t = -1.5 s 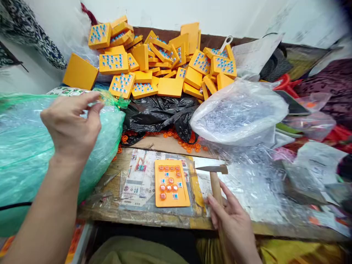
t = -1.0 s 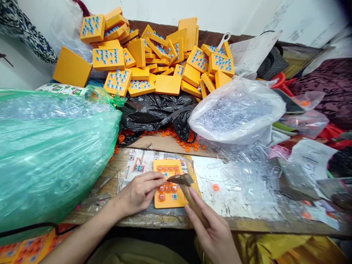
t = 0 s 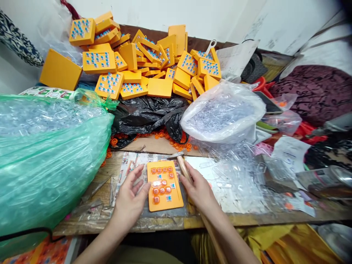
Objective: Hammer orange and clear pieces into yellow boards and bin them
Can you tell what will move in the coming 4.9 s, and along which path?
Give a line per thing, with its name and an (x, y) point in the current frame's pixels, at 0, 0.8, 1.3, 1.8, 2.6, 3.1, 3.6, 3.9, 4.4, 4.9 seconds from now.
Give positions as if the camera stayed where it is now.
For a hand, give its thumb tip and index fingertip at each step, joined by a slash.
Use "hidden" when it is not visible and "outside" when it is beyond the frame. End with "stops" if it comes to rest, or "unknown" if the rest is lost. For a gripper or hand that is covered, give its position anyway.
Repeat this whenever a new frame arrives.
yellow board with orange caps: (164, 186) (163, 189) (163, 189) (163, 190) (161, 189) (162, 182) (160, 181) (155, 183) stops
left hand: (149, 180)/(143, 168) (155, 177)/(154, 169) (155, 178)/(153, 169) (158, 182)/(151, 168) (152, 175)/(154, 171) (172, 209)/(149, 165) (170, 201)/(147, 171) (164, 197)/(148, 174) (163, 196)/(145, 171) (163, 194)/(146, 171)
right hand: (183, 174)/(180, 159) (203, 165)/(193, 158) (167, 180)/(164, 174) (166, 183)/(180, 163) (216, 160)/(208, 156) (174, 200)/(170, 201) (172, 199)/(184, 191) (165, 199)/(177, 186) (197, 123)/(196, 121) (171, 180)/(168, 175)

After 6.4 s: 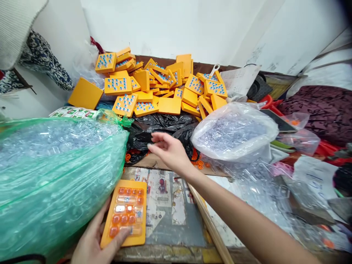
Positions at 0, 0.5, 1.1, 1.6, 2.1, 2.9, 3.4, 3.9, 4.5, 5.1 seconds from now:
wooden-handled hammer: (208, 220) (208, 220) (208, 220) (208, 220) (205, 211) (194, 222) (207, 224) (196, 225) (210, 213) (216, 211)
yellow board with orange caps: (127, 213) (127, 208) (128, 202) (132, 207) stops
yellow board with blue squares: (125, 105) (123, 104) (171, 167) (179, 220) (178, 210) stops
right hand: (148, 146)/(150, 137) (125, 104)/(129, 102) (171, 136)/(173, 132) (176, 189)/(172, 188) (204, 216)/(200, 200) (210, 248)/(198, 220) (198, 250)/(209, 219) (195, 237)/(196, 211) (213, 235)/(209, 209) (211, 219)/(213, 203)

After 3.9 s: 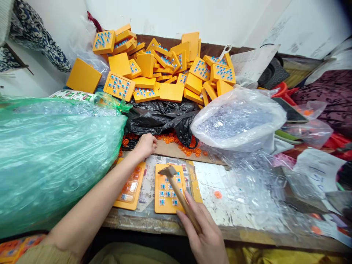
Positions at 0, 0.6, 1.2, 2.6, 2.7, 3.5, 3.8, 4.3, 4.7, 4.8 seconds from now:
wooden-handled hammer: (184, 202) (199, 192) (207, 192) (212, 196) (212, 195) (203, 196) (213, 196) (215, 200) (205, 210) (201, 211)
left hand: (155, 145)/(157, 145) (165, 175)/(171, 158) (170, 146)/(174, 146) (173, 142)/(176, 141) (173, 143)/(176, 143) (176, 176)/(182, 166) (172, 154)/(172, 149) (169, 156)/(175, 149) (171, 188)/(178, 169) (170, 188)/(177, 168)
right hand: (184, 213)/(186, 191) (201, 212)/(198, 189) (202, 199)/(206, 186) (208, 205)/(214, 189) (208, 206)/(214, 189) (209, 216)/(206, 194) (211, 207)/(213, 193) (212, 211)/(215, 195) (210, 232)/(209, 209) (209, 235)/(205, 211)

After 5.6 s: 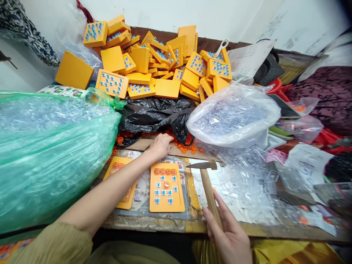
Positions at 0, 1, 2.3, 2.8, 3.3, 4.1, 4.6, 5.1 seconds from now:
wooden-handled hammer: (210, 197) (203, 202) (209, 196) (209, 198) (209, 199) hidden hidden (182, 212)
left hand: (169, 144)/(174, 142) (172, 179)/(180, 165) (168, 161)/(172, 156) (163, 192)/(166, 178) (171, 162)/(172, 159) (162, 174)/(167, 165) (154, 193)/(159, 177) (151, 195)/(159, 178)
right hand: (204, 206)/(213, 190) (208, 223)/(208, 200) (205, 209)/(211, 193) unknown

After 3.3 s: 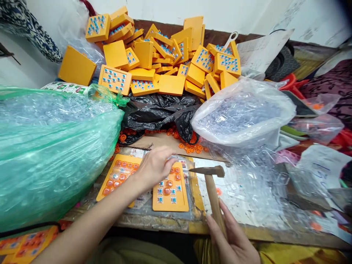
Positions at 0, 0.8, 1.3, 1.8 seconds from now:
wooden-handled hammer: (215, 202) hidden hidden (186, 214)
left hand: (175, 162)/(176, 159) (166, 174)/(171, 165) (157, 193)/(162, 177) (154, 195)/(163, 178)

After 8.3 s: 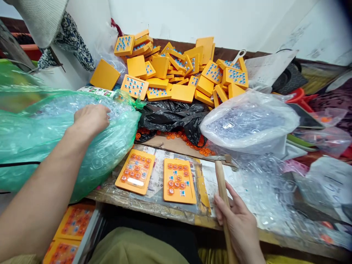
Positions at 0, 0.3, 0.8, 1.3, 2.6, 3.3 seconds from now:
wooden-handled hammer: (223, 192) (226, 194) (219, 197) (203, 205) (199, 208) (202, 209)
left hand: (112, 112)/(108, 113) (111, 110)/(110, 107) (170, 176)/(180, 175) (171, 176)/(178, 178) (170, 177)/(177, 153) (169, 180)/(175, 154)
right hand: (215, 194)/(224, 183) (217, 196)/(228, 183) (214, 208)/(222, 193) (205, 225)/(206, 203) (201, 227)/(201, 207) (206, 228)/(204, 206)

